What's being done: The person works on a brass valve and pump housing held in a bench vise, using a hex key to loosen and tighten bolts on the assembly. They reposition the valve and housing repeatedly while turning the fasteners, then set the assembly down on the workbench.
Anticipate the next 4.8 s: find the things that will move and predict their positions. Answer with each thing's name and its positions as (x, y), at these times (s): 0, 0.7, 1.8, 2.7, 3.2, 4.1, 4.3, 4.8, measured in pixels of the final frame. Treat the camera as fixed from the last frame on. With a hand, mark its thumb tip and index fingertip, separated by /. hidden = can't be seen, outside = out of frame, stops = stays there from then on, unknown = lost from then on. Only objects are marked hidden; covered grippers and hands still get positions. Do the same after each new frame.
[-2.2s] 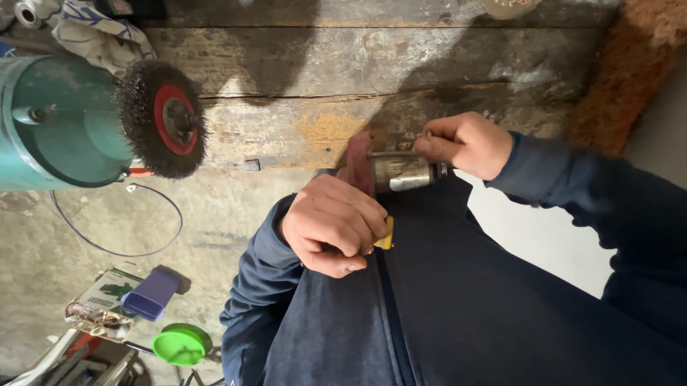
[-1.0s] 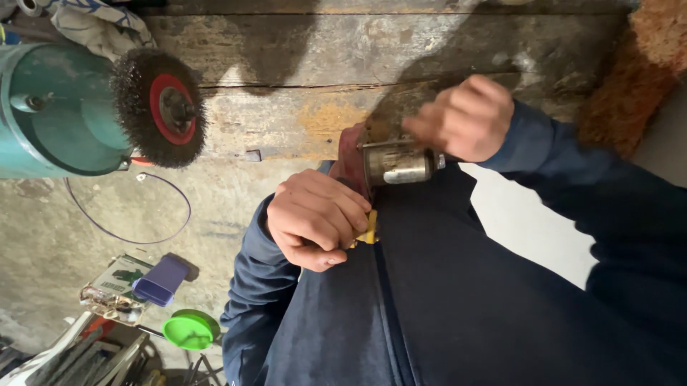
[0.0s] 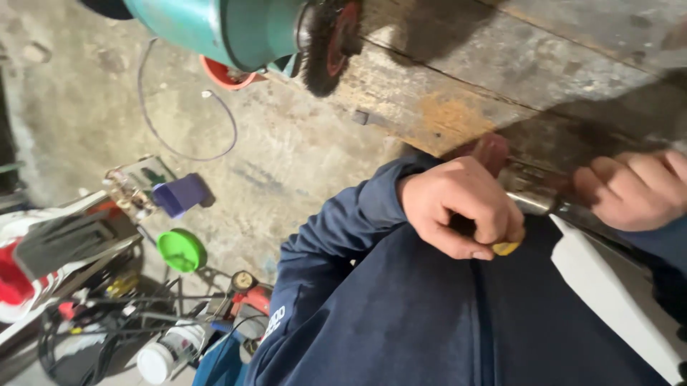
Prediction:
red pump housing with metal rotor and brass valve: (500, 180) (523, 165) (543, 167) (549, 172) (558, 174) (562, 170) (563, 170) (569, 171)
metal hex key: (542, 174) (532, 160) (541, 162) (539, 159) (556, 162) (531, 167) (539, 166) (545, 162)
small steel bolt: hidden (500, 148) (508, 150) (503, 145) (523, 149) (498, 149) (506, 149) (506, 148)
left hand: (487, 256)/(466, 241) (482, 234)/(464, 221) (500, 239)/(484, 226) (483, 234)/(473, 225) (498, 240)/(490, 231) (501, 239)/(491, 229) (506, 241)/(497, 229) (508, 241)/(499, 232)
right hand: (546, 195)/(569, 173) (560, 157)/(582, 159) (576, 161)/(586, 152) (560, 166)/(570, 146) (574, 173)/(592, 167) (560, 168)/(564, 166) (573, 162)/(574, 163) (558, 187)/(565, 169)

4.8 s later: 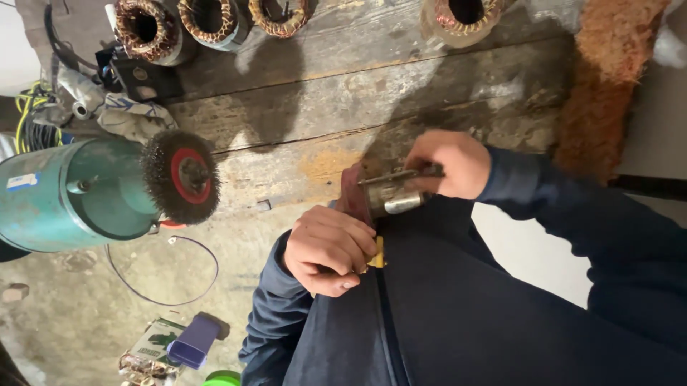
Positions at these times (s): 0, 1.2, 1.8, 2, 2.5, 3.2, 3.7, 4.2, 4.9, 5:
red pump housing with metal rotor and brass valve: (367, 199) (359, 202) (357, 207) (351, 209) (347, 208) (354, 199) (362, 203) (335, 208) (345, 202) (346, 204)
metal hex key: (395, 176) (390, 178) (384, 182) (375, 181) (376, 180) (364, 181) (348, 70) (360, 107) (379, 161) (371, 164)
left hand: (356, 277)/(347, 274) (348, 283)/(339, 278) (353, 277)/(343, 275) (355, 277)/(343, 276) (352, 278)/(340, 275) (354, 275)/(343, 271) (358, 278)/(347, 276) (338, 280)/(328, 277) (322, 298)/(322, 256) (335, 301)/(341, 260)
right hand: (415, 189)/(413, 171) (414, 196)/(410, 166) (392, 192)/(388, 176) (385, 188)/(387, 178) (386, 188)/(386, 166) (382, 198)/(373, 181) (348, 70)/(354, 65) (314, 29)/(324, 24) (410, 148)/(394, 152) (403, 149)/(386, 152)

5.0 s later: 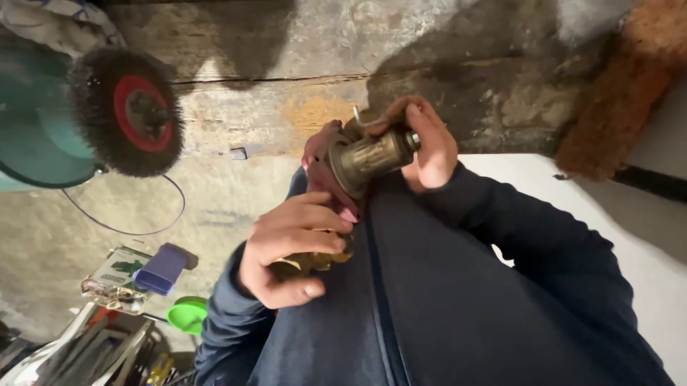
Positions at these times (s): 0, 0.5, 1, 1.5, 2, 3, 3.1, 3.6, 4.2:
red pump housing with metal rotor and brass valve: (341, 174) (307, 102) (314, 100) (331, 99) (319, 132) (354, 140) (360, 139) (360, 143) (370, 136)
metal hex key: (372, 122) (371, 11) (380, 21) (386, 22) (370, 94) (397, 130) stops
left hand: (323, 292)/(334, 246) (332, 237)/(347, 220) (357, 219)/(360, 209) (381, 219)/(385, 203) (334, 209)/(295, 168) (352, 175)/(331, 103) (365, 171)/(356, 101) (358, 166)/(368, 106) (375, 151)/(371, 86)
right hand: (412, 110)/(392, 110) (415, 5)/(396, 13) (414, 9)/(399, 19) (423, 18)/(407, 23) (403, 91)/(387, 85) (413, 102)/(402, 113) (410, 104)/(399, 113) (412, 105)/(399, 113) (404, 99)/(396, 109)

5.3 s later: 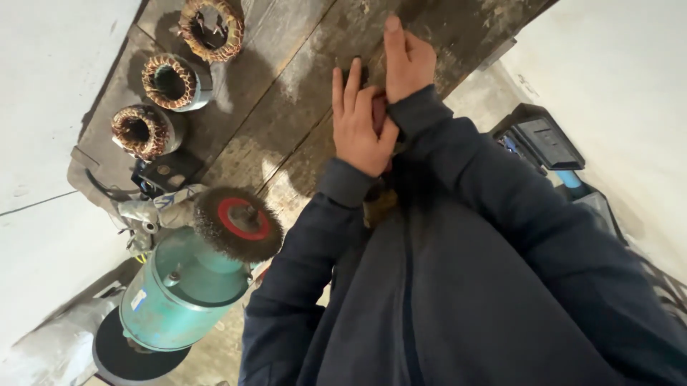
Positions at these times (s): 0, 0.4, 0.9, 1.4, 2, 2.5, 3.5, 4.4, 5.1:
red pump housing with metal rotor and brass valve: (380, 116) (379, 110) (376, 116) (362, 126) (364, 149) stops
left hand: (386, 113)/(377, 86) (387, 113)/(379, 88) (385, 116)/(379, 93) (369, 114)/(351, 85) (348, 42)/(320, 23) (364, 33)/(330, 24) (375, 45)/(329, 17) (362, 43)/(327, 22) (377, 38)/(354, 23)
right hand: (395, 33)/(395, 60) (398, 29)/(397, 58) (399, 38)/(395, 53) (357, 34)/(363, 56) (320, 62)/(323, 62) (358, 23)/(336, 31) outside (441, 52)/(417, 61) (367, 28)/(352, 42)

